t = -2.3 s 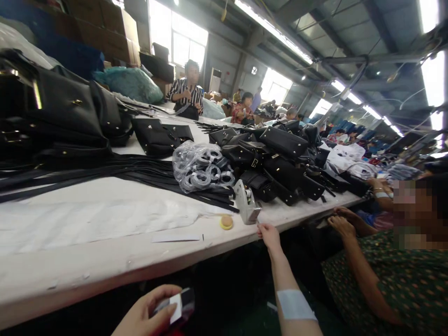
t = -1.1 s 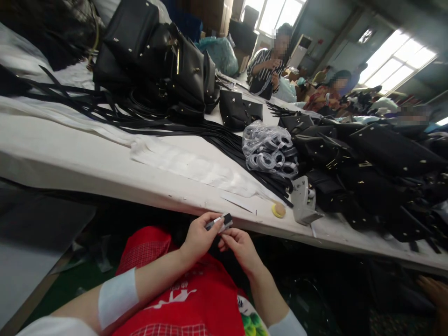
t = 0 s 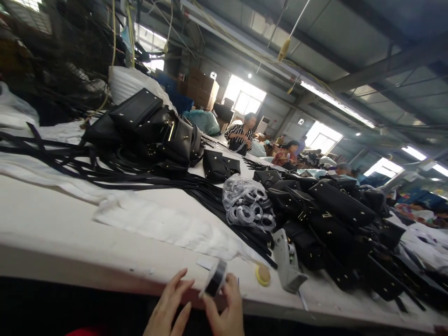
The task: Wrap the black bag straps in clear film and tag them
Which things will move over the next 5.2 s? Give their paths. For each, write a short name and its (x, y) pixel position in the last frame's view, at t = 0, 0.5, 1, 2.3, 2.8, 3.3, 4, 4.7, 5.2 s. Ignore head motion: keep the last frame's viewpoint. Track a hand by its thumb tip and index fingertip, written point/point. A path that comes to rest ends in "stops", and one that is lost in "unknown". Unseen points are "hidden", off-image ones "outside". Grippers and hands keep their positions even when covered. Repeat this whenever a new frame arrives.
small dark roll of film tape: (216, 278) (241, 215) hidden hidden hidden hidden hidden hidden hidden
long translucent film sleeve: (171, 224) (171, 224) (171, 224) (176, 224) (171, 275) outside (175, 333) (181, 302) (180, 334)
left hand: (184, 303)/(192, 282) (173, 293)/(178, 282) (172, 317)/(174, 314) (174, 328)/(177, 331) (161, 297)/(156, 265) outside outside (188, 310)/(187, 328) (184, 323)/outside
right hand: (207, 293)/(209, 281) (239, 214)/(238, 212) (263, 278)/(266, 269) (242, 251)/(243, 249) (220, 317)/(219, 324) (214, 331)/outside (218, 320)/(211, 325) (212, 282)/(207, 289) (193, 294)/(183, 305)

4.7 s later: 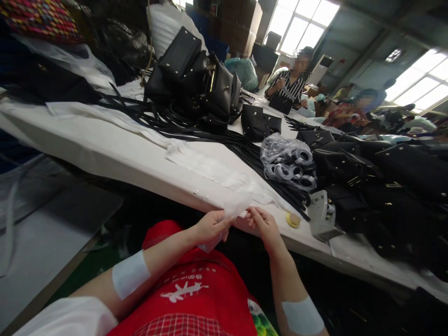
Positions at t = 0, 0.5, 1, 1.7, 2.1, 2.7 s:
long translucent film sleeve: (230, 215) (229, 231) (228, 217) (242, 223) (245, 233) (234, 215)
left hand: (236, 218)/(234, 229) (234, 224)/(236, 244) (225, 217)/(228, 219) (242, 239)/(237, 248) (241, 245)/(231, 256) (235, 231)/(228, 237)
right hand: (253, 208)/(248, 212) (238, 212)/(231, 217) (242, 212)/(239, 213) (242, 215)/(247, 221) (237, 221)/(242, 226) (244, 221)/(243, 225)

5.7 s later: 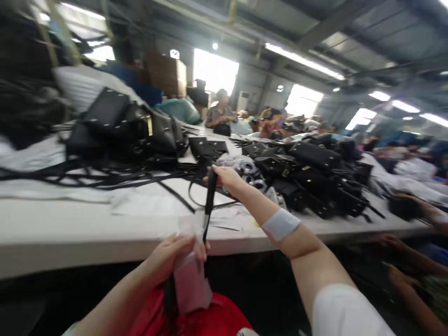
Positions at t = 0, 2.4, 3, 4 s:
long translucent film sleeve: (190, 266) (279, 280) (251, 267) (250, 268)
long black bag strap: hidden (250, 243) (239, 243) (235, 242)
left hand: (194, 236)/(198, 262) (283, 294)/(286, 305) (256, 275)/(257, 289) (256, 278)/(253, 294)

